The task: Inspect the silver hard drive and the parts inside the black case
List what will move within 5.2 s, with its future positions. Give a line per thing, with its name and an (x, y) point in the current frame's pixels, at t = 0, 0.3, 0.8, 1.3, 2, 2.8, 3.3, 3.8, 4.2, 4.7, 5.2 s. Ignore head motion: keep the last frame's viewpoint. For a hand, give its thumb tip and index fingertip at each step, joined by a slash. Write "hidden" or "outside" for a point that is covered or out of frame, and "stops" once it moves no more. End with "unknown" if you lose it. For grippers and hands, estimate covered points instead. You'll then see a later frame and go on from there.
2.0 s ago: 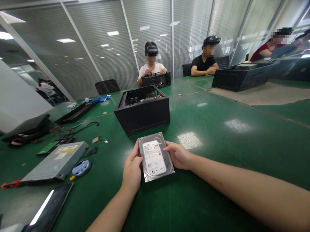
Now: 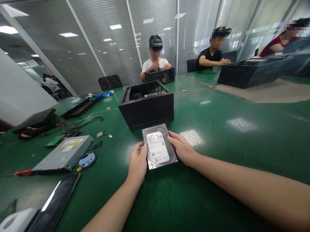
silver hard drive: (159, 146) (159, 146) (160, 147) (160, 147) (159, 147) (162, 139) (166, 137) (166, 139) stops
left hand: (148, 144)/(149, 143) (148, 145)/(149, 144) (149, 145)/(149, 144) (144, 144)/(148, 145) (147, 144)/(148, 145) (146, 144)/(145, 135) (160, 154)/(150, 135) (165, 159)/(152, 136) stops
right hand: (167, 138)/(161, 130) (167, 139)/(161, 131) (168, 140)/(161, 132) (169, 139)/(162, 133) (167, 139)/(161, 131) (171, 133)/(167, 128) (174, 128)/(167, 127) (172, 131)/(168, 130) (170, 135)/(166, 133) (170, 135)/(166, 132) (171, 134)/(167, 129)

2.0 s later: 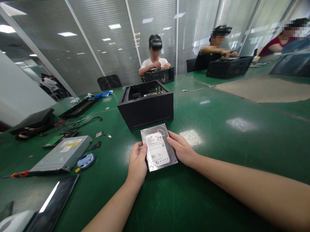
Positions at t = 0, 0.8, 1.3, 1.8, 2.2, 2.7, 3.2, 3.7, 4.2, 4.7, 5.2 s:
silver hard drive: (158, 147) (161, 139) (165, 137) (166, 139) (166, 140) (166, 140) (166, 140) (165, 142) (164, 142) (164, 142) (163, 139)
left hand: (147, 144)/(148, 145) (145, 144)/(144, 136) (160, 155)/(149, 135) (165, 160)/(152, 136) (165, 160)/(152, 136) (164, 160)/(153, 137) (163, 159)/(151, 136) (162, 158)/(148, 136) (161, 158)/(148, 136) (167, 165)/(147, 137) (164, 159)/(146, 136)
right hand: (167, 139)/(160, 131) (170, 133)/(167, 128) (174, 128)/(167, 127) (172, 131)/(168, 130) (170, 135)/(165, 133) (170, 135)/(166, 132) (171, 134)/(167, 129) (171, 136)/(166, 129) (170, 137)/(166, 130) (169, 137)/(166, 131) (172, 130)/(167, 126)

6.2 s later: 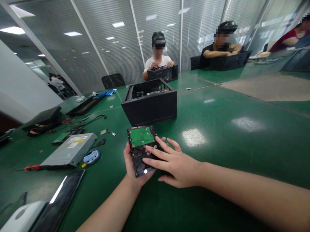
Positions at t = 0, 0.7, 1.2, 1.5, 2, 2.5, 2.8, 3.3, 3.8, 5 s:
silver hard drive: (144, 150) (148, 151) (152, 153) (154, 155) (156, 156) (157, 157) (157, 156) (158, 157) (157, 157) (160, 159)
left hand: (130, 143)/(156, 137) (135, 144)/(151, 139) (139, 144)/(152, 141) (141, 145)/(154, 142) (144, 147)/(156, 145) (146, 148)/(158, 147) (146, 148)/(158, 145) (146, 148)/(159, 146) (147, 148)/(159, 146) (148, 155)/(168, 158)
right hand: (162, 179)/(144, 161) (162, 172)/(151, 156) (162, 177)/(154, 155) (162, 166)/(156, 157) (162, 163)/(160, 159) (163, 160)/(162, 159) (164, 161)/(162, 159) (164, 160)/(164, 159) (165, 157)/(163, 151) (161, 160)/(166, 132)

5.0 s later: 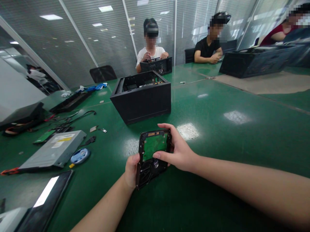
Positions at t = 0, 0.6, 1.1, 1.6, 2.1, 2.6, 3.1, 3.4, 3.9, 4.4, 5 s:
silver hard drive: (153, 156) (148, 145) (153, 139) (163, 145) (157, 145) (154, 142) (159, 140) (159, 140) (160, 140) (155, 141) (152, 143)
left hand: (141, 153)/(162, 154) (156, 157)/(136, 128) (162, 157)/(139, 128) (151, 147)/(145, 133) (144, 142)/(145, 137) (140, 140)/(141, 134) (145, 143)/(143, 130) (146, 146)/(144, 130) (152, 154)/(147, 130) (143, 150)/(144, 131) (140, 143)/(140, 133)
right hand: (155, 157)/(159, 127) (162, 152)/(154, 136) (163, 137)/(156, 134) (167, 127)/(162, 131) (166, 130)/(157, 127) (164, 133)/(156, 123) (168, 129)/(161, 121) (168, 128)/(162, 122) (169, 128)/(162, 123) (167, 138)/(157, 124) (165, 148)/(154, 127)

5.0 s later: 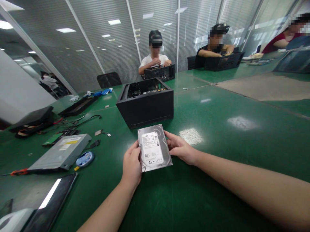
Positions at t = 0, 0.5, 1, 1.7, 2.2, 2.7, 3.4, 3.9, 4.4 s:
silver hard drive: (155, 148) (157, 149) (156, 148) (157, 147) (150, 149) (142, 160) (142, 156) (145, 153) (139, 151)
left hand: (143, 147)/(144, 138) (145, 146)/(144, 137) (143, 146)/(141, 137) (141, 147)/(142, 137) (155, 158)/(137, 135) (138, 148)/(138, 138) (128, 142)/(147, 136) (129, 141)/(151, 138) (127, 141)/(146, 139)
right hand: (168, 154)/(157, 132) (166, 140)/(160, 129) (166, 142)/(160, 128) (170, 143)/(161, 129) (163, 162)/(160, 135) (158, 185)/(145, 152) (158, 180)/(151, 143) (163, 173)/(152, 142) (160, 162)/(152, 149)

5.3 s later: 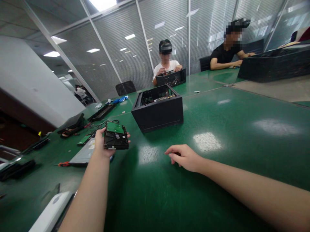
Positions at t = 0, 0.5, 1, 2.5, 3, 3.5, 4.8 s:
silver hard drive: (116, 137) (116, 135) (115, 134) (126, 144) (128, 141) (126, 140) (120, 140)
right hand: (170, 156)/(165, 156) (170, 156)/(167, 156) (170, 156)/(167, 157) (170, 159)/(167, 159) (170, 160)/(166, 160) (170, 161)/(167, 160) (155, 109)/(159, 101)

